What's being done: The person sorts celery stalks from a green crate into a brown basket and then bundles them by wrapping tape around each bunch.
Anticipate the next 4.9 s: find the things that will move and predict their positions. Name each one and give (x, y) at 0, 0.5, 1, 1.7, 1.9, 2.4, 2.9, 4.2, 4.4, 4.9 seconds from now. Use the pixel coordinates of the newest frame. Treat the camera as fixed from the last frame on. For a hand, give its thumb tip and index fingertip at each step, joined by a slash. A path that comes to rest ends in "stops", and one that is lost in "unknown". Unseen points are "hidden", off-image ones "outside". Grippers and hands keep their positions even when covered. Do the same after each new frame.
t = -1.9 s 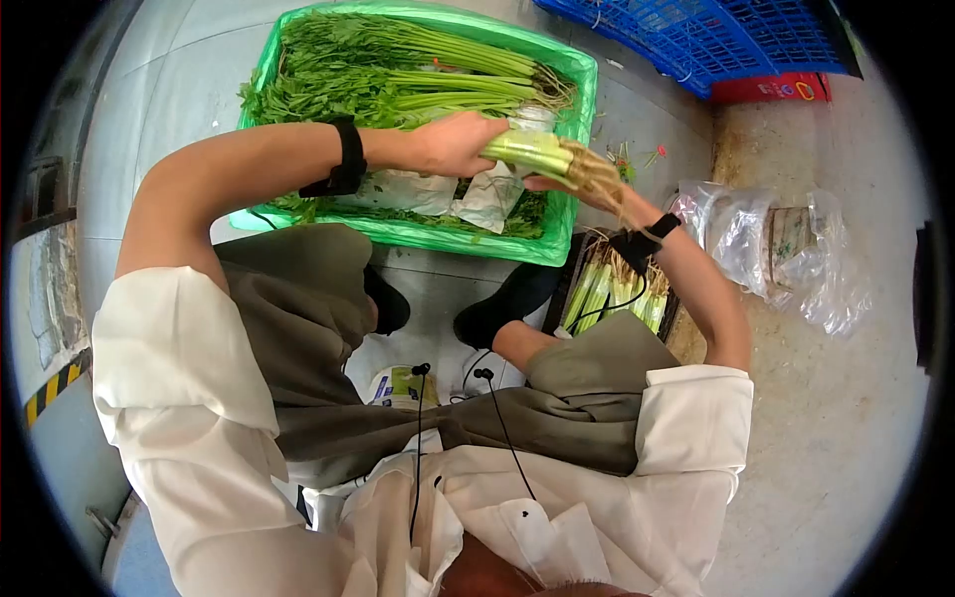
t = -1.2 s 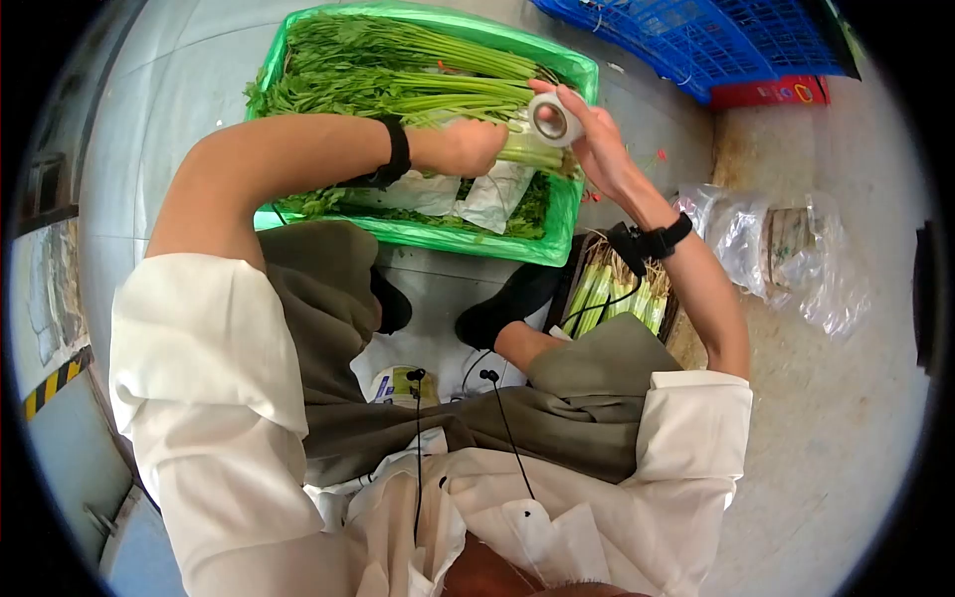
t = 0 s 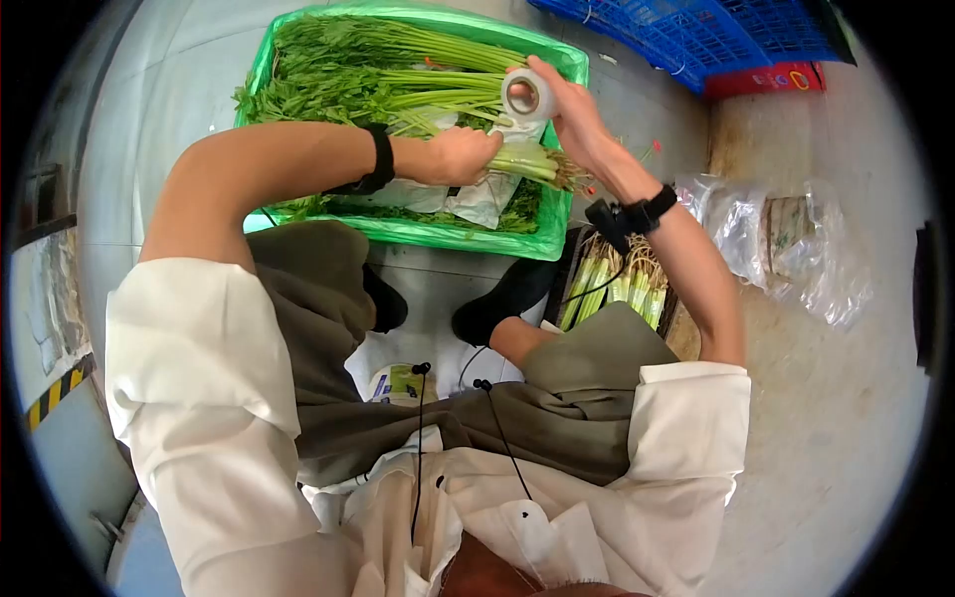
celery bunch: (463, 155) (473, 141) (446, 138) (462, 154) (467, 143) (448, 116) (453, 142) (464, 159) (463, 173) (437, 164)
roll of clear tape: (527, 96) (529, 119) (531, 142) (518, 96) (528, 117) (533, 142) (524, 179) (527, 256) (523, 250) (503, 217)
left hand: (478, 163)/(485, 143) (468, 151)/(480, 125) (471, 144)/(475, 123) (465, 161)/(478, 143) (471, 155)/(483, 131) (488, 125)/(488, 90) (529, 137)/(501, 134) (535, 164)/(522, 151) (533, 184)/(524, 153) (430, 185)/(435, 130)
right hand: (536, 60)/(513, 80) (532, 129)/(520, 152) (532, 110)/(519, 121) (541, 77)/(515, 84) (546, 143)/(528, 129) (513, 130)/(514, 141) (516, 149)/(511, 152) (503, 236)/(504, 247) (500, 228)/(503, 243) (487, 183)/(485, 197)

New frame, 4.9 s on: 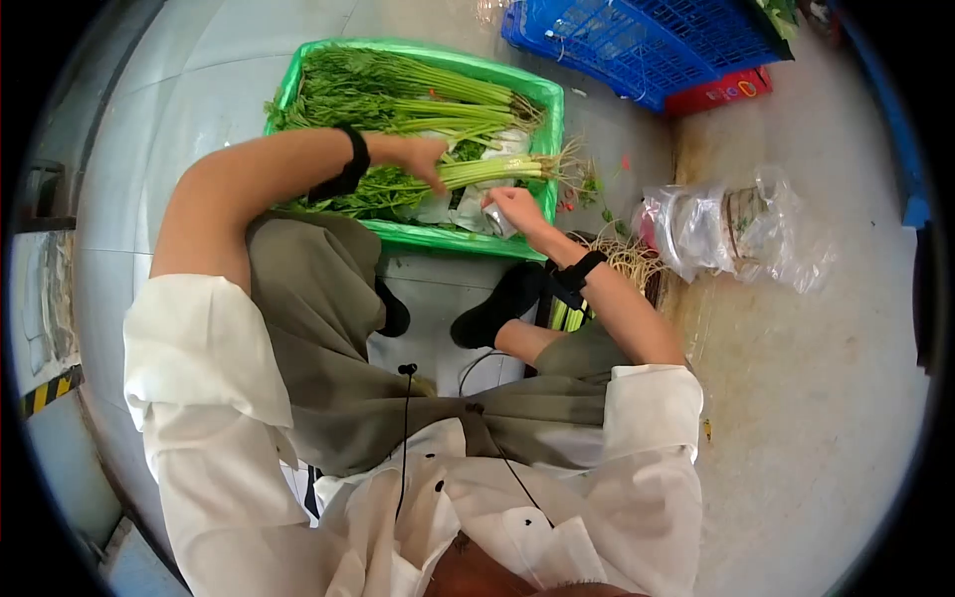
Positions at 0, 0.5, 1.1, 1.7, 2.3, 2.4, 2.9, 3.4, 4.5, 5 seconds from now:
celery bunch: (445, 176) (441, 173) (470, 157) (492, 162) (492, 158) (487, 157) (457, 165) (455, 164) (454, 170) (450, 163)
roll of clear tape: (501, 218) (469, 196) (519, 189) (538, 195) (536, 191) (535, 189) (497, 193) (480, 205) (473, 203) (500, 178)
left hand: (441, 192)/(441, 149) (436, 200)/(457, 155) (428, 126)/(431, 115) (419, 140)/(403, 141) (473, 103)/(466, 90) (484, 162)/(482, 136) (450, 183)/(439, 171) (470, 174)/(438, 186) (457, 182)/(454, 170) (454, 184)/(457, 165)
right hand: (487, 189)/(486, 202) (477, 157)/(468, 168) (527, 146)/(516, 134) (544, 154)/(539, 134) (551, 149)/(539, 137) (551, 145)/(537, 133) (513, 153)/(495, 159) (475, 170)/(478, 186) (464, 183)/(473, 188) (486, 170)/(493, 169)

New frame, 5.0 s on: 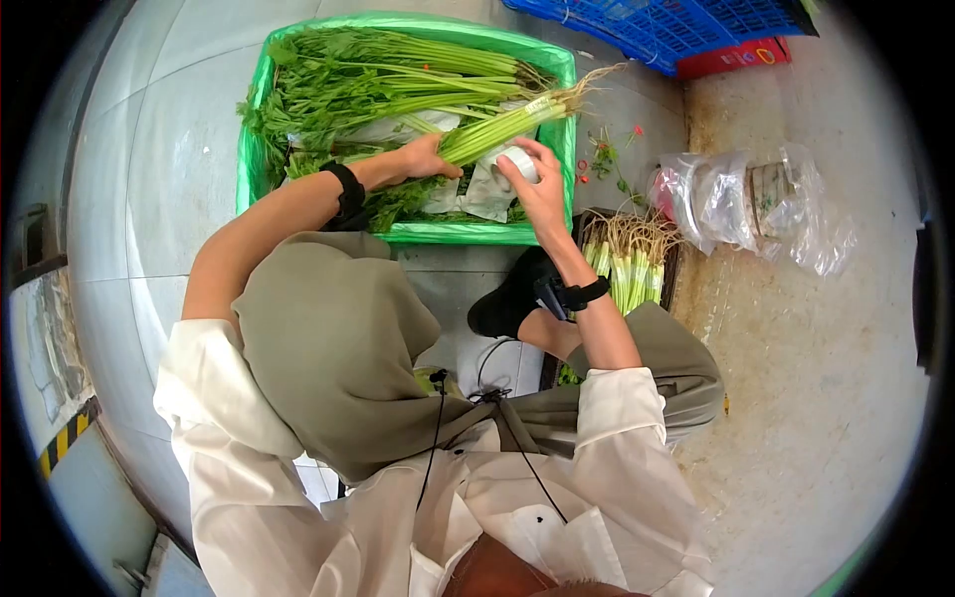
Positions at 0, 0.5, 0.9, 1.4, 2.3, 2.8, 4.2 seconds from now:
celery bunch: (455, 148) (465, 168) (453, 159) (452, 146) (455, 153) stops
roll of clear tape: (515, 167) (470, 126) (516, 178) (478, 173) (495, 182) (458, 114) (450, 126)
left hand: (462, 172)/(462, 149) (458, 186)/(462, 145) (462, 179)/(460, 145) (460, 166)/(450, 139) (462, 170)/(451, 142) (455, 178)/(446, 142) (461, 161)/(442, 131)
right hand: (499, 160)/(506, 155) (447, 104)/(467, 130) (508, 167)/(505, 162) (476, 161)/(477, 163) (491, 160)/(492, 179) (459, 81)/(445, 108) (451, 106)/(476, 113)

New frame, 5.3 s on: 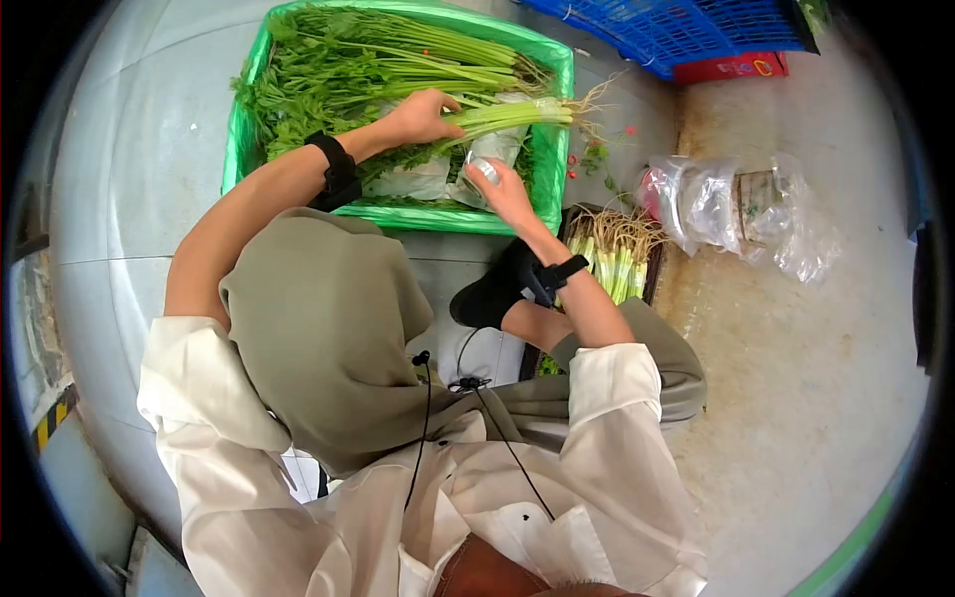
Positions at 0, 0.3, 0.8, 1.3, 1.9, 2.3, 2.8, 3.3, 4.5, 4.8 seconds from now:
celery bunch: (463, 124) (459, 144) (461, 134) (465, 152) (454, 151) (455, 147) (450, 127) (449, 151) (458, 116) (460, 134)
roll of clear tape: (482, 173) (494, 179) (486, 184) (481, 105) (462, 122) (464, 124) (488, 166) (456, 108) (485, 156) (491, 171)
left hand: (464, 133)/(456, 108) (462, 164)/(468, 126) (451, 149)/(454, 123) (456, 168)/(455, 137) (460, 166)/(457, 128) (464, 160)/(455, 133) (451, 145)/(454, 113) (455, 162)/(445, 106) (463, 130)/(464, 103) (457, 146)/(465, 111)
right hand: (469, 165)/(471, 164) (481, 166)/(482, 181) (471, 176)/(480, 185) (492, 78)/(469, 87) (504, 135)/(507, 131) (477, 150)/(479, 132) (474, 167)/(490, 161) (450, 93)/(460, 105) (495, 138)/(489, 151) (504, 140)/(486, 150)

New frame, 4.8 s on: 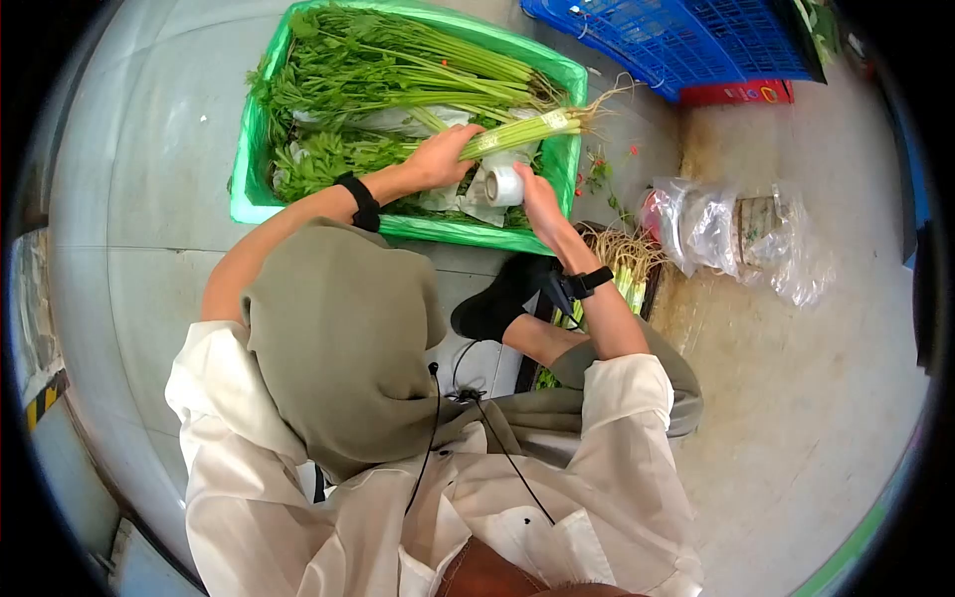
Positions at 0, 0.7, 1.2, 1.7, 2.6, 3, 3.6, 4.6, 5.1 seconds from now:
celery bunch: (475, 148) (466, 158) (468, 153) (465, 144) (453, 153) (464, 152) (466, 130) (467, 152) (479, 160)
roll of clear tape: (503, 187) (473, 121) (491, 165) (492, 188) (475, 136) (482, 130) (487, 183) (474, 194) (500, 206)
left hand: (471, 159)/(481, 125) (466, 168)/(460, 122) (471, 168)/(457, 139) (464, 161)/(463, 129) (461, 170)/(458, 134) (464, 171)/(464, 137) (471, 145)/(470, 117) (471, 154)/(468, 143) (497, 156)/(484, 170)
right hand: (518, 157)/(499, 165) (479, 99)/(496, 108) (477, 161)/(484, 146) (493, 170)/(492, 172) (504, 171)/(502, 173) (483, 145)/(496, 138) (488, 187)/(477, 187) (485, 150)/(463, 173) (488, 174)/(480, 193)

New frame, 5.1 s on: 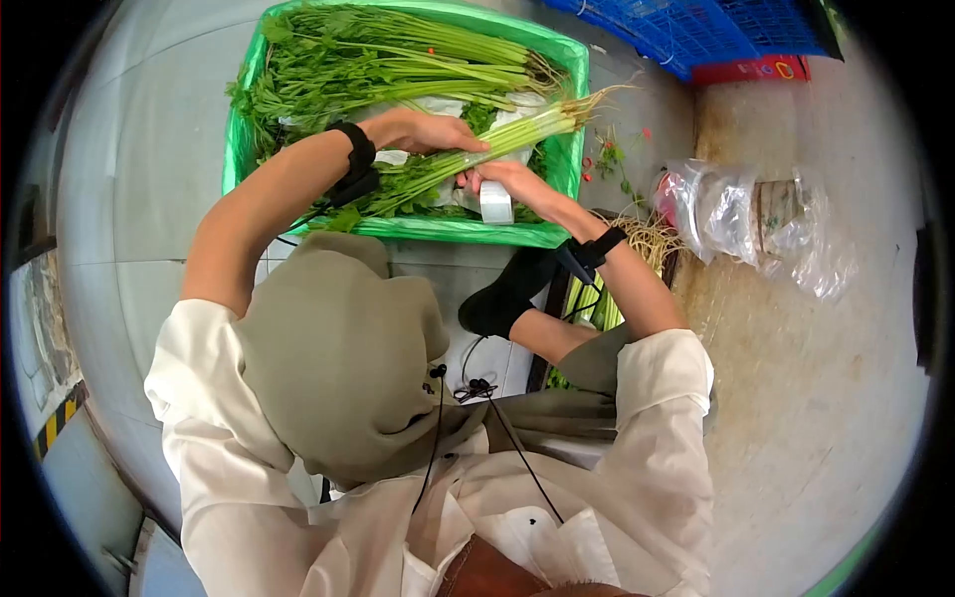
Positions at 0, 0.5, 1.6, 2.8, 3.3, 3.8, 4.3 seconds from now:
celery bunch: (466, 155) (480, 142) (813, 315) (702, 372) hidden hidden hidden
roll of clear tape: (495, 201) (533, 241) (807, 278) (710, 278) (629, 140) (599, 80) (576, 136)
left hand: (490, 148)/(479, 163) (480, 148)/(471, 128) (645, 181)/(657, 131) (676, 241)/(662, 223) (630, 150)/(617, 130) (593, 103)/(579, 93) (546, 92)/(537, 89)
right hand: (480, 168)/(474, 188) (507, 193)/(513, 220) (840, 268)/(819, 245) (740, 245)/(719, 216) (706, 77)/(650, 51) (598, 84)/(602, 71) (561, 136)/(574, 119)

